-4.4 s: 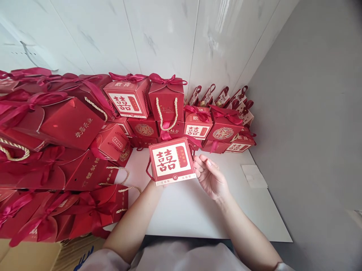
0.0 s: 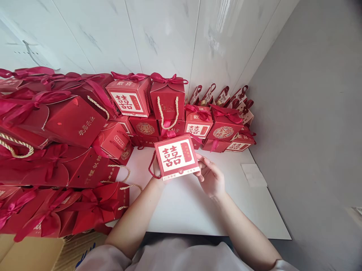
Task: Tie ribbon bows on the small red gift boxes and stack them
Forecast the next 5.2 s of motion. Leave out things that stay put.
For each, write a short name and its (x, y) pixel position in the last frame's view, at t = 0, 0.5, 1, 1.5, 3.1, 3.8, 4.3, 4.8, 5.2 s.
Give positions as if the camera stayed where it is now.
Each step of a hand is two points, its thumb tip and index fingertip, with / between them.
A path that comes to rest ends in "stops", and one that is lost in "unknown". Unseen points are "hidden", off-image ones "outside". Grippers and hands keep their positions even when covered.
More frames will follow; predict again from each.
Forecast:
small red gift box with ribbon bow: (176, 157) (177, 157) (177, 157) (177, 157) (178, 157) (178, 158) (181, 152) stops
right hand: (204, 159)/(193, 156) (204, 159)/(193, 154) (204, 159)/(193, 155) (204, 159)/(193, 155) (204, 159)/(193, 156) (204, 159)/(193, 156) (202, 155)/(192, 149) (198, 167)/(192, 152) (197, 157)/(197, 154)

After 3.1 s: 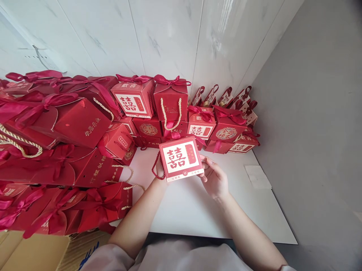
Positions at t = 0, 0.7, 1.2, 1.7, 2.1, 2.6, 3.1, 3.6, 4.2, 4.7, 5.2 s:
small red gift box with ribbon bow: (181, 158) (181, 158) (184, 153) (184, 154) (185, 153) (187, 152) (188, 156) (185, 159) (186, 171) (182, 175) (183, 173)
right hand: (207, 160)/(196, 157) (207, 159)/(196, 157) (205, 156)/(194, 150) (201, 168)/(195, 153) (200, 158)/(200, 155) (204, 155)/(202, 152) (217, 150)/(214, 147) (211, 150)/(204, 145) (201, 165)/(201, 165) (193, 188)/(194, 198) (183, 196)/(186, 203)

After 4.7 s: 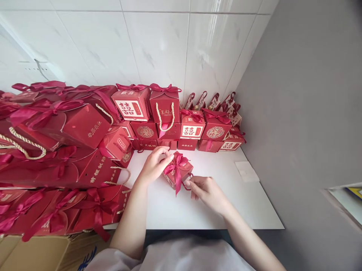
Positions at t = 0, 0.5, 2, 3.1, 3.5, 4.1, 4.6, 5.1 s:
left hand: (171, 156)/(170, 159) (175, 162)/(168, 171) (177, 169)/(164, 171) (173, 160)/(171, 171) (175, 162)/(169, 170) (180, 171)/(178, 165) stops
right hand: (187, 182)/(189, 192) (179, 190)/(182, 196) (194, 166)/(191, 159) (180, 159)/(182, 167) (186, 161)/(190, 168) stops

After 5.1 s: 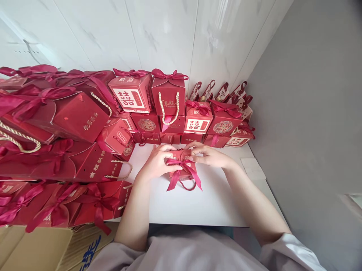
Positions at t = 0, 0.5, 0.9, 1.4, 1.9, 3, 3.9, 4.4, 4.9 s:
left hand: (182, 168)/(181, 161) (177, 155)/(179, 161) (182, 159)/(170, 167) (179, 162)/(176, 169) (180, 161)/(177, 168) (170, 151)/(167, 164) (174, 152)/(170, 159) (179, 160)/(178, 160) (178, 161)/(179, 161)
right hand: (189, 159)/(193, 164) (191, 150)/(185, 160) (188, 148)/(182, 158) (187, 146)/(184, 158) (187, 147)/(188, 161) (187, 150)/(182, 159) (189, 148)/(185, 160) (188, 147)/(187, 161) (186, 150)/(184, 158)

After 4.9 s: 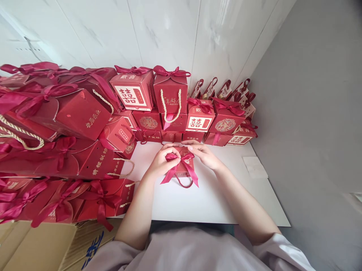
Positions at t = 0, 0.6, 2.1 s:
left hand: (179, 159)/(180, 159) (179, 159)/(180, 159) (179, 155)/(171, 157)
right hand: (188, 147)/(185, 156) (187, 152)/(191, 158) (192, 179)/(183, 146)

